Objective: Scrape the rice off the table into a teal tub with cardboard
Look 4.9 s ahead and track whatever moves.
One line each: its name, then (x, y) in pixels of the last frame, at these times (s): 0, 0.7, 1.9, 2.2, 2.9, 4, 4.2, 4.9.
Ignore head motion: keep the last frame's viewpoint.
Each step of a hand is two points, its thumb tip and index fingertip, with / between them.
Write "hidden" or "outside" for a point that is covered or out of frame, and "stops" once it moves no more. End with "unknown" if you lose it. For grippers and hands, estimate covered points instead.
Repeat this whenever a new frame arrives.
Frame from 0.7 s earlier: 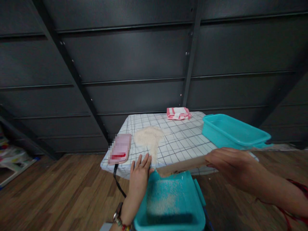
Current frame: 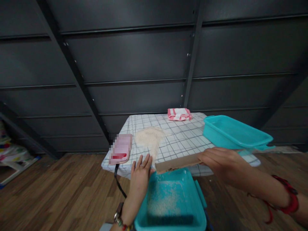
brown cardboard sheet: (193, 160) (178, 132) (178, 145) (180, 140) (181, 140) (182, 140) (182, 141) (182, 146)
left hand: (148, 168)/(153, 157) (149, 168)/(152, 157) (150, 168)/(149, 158) (150, 167)/(148, 157) (151, 167)/(148, 163) (151, 168)/(143, 155) stops
right hand: (207, 159)/(203, 166) (183, 131)/(184, 134) (188, 139)/(184, 143) (188, 137)/(187, 140) (188, 138)/(187, 141) (189, 138)/(187, 141) (190, 139)/(188, 142) (191, 142)/(188, 146)

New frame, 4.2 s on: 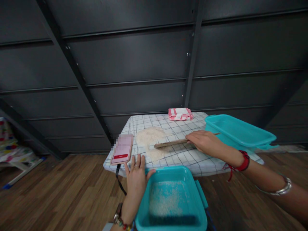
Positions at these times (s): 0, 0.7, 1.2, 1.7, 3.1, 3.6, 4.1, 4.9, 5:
brown cardboard sheet: (182, 141) (182, 146) (188, 154) (200, 165) (205, 171) (212, 169) (211, 175) (201, 176) (199, 170)
right hand: (190, 139)/(188, 142) (191, 141)/(189, 146) (201, 150)/(195, 155) (215, 160)/(213, 172) (227, 175)/(215, 175) (237, 176)/(222, 176) (241, 184)/(219, 184) (226, 183)/(207, 182) (225, 181)/(207, 179)

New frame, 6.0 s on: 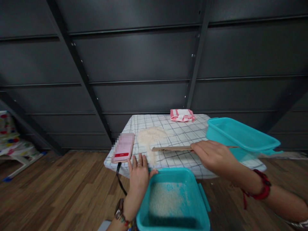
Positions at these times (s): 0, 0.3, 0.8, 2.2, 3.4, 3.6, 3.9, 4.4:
brown cardboard sheet: (187, 148) (178, 132) (172, 133) (177, 142) (187, 134) (185, 141) (185, 146) (185, 146)
teal plastic tub: (173, 202) (173, 201) (174, 200) (174, 196) (174, 196) (174, 196) (174, 197) (175, 199)
left hand: (154, 169)/(144, 156) (152, 168)/(144, 156) (154, 167)/(144, 156) (152, 170)/(145, 156) (146, 168)/(145, 163) (146, 167)/(147, 164) (147, 167)/(148, 163) (146, 170)/(149, 167)
right hand: (197, 149)/(192, 151) (184, 131)/(183, 134) (177, 132)/(177, 135) (187, 140)/(185, 143) (195, 137)/(190, 138) (188, 148)/(185, 146) (171, 166)/(170, 164) (170, 169)/(170, 170)

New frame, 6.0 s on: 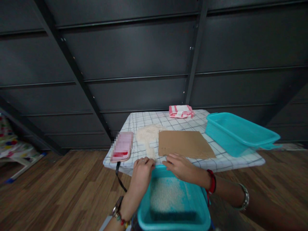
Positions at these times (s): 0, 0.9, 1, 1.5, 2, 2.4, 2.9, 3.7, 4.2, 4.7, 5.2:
left hand: (151, 166)/(154, 166) (151, 163)/(154, 164) (152, 164)/(155, 165) (151, 167)/(158, 164) (149, 169)/(152, 166) (147, 170)/(151, 164) (145, 167)/(149, 165) (145, 168)/(149, 167) (145, 169)/(149, 170) (147, 168)/(151, 166) (150, 168)/(150, 158)

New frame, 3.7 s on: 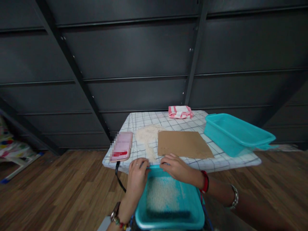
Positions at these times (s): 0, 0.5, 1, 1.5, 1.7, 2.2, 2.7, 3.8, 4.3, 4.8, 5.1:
left hand: (145, 167)/(149, 167) (145, 168)/(149, 169) (147, 168)/(151, 165) (149, 167)/(149, 157) (150, 167)/(147, 153) (149, 167)/(145, 154) (148, 166)/(145, 155) (146, 165)/(141, 153) stops
right hand: (162, 169)/(161, 169) (163, 169)/(162, 170) (165, 169)/(162, 170) (165, 169)/(163, 171) (165, 169)/(163, 171) (166, 169)/(163, 171) (164, 169)/(163, 170) (159, 169)/(160, 172) (171, 146)/(168, 142) (187, 139)/(186, 133) (181, 139)/(180, 134)

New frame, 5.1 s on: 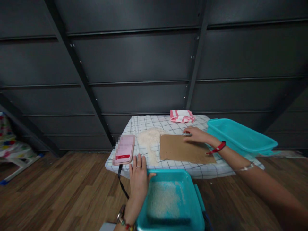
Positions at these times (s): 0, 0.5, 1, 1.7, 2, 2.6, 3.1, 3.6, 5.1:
brown cardboard sheet: (186, 148) (186, 148) (186, 148) (186, 148) (185, 148) (186, 148) (168, 124) (165, 137) (181, 142)
right hand: (184, 143)/(182, 138) (173, 171)/(174, 170) (173, 171)/(174, 171) (182, 141)/(179, 134) (184, 141)/(183, 137) (187, 135)/(185, 134) (177, 118)/(172, 118) (177, 133)/(171, 133) (180, 136)/(178, 130)

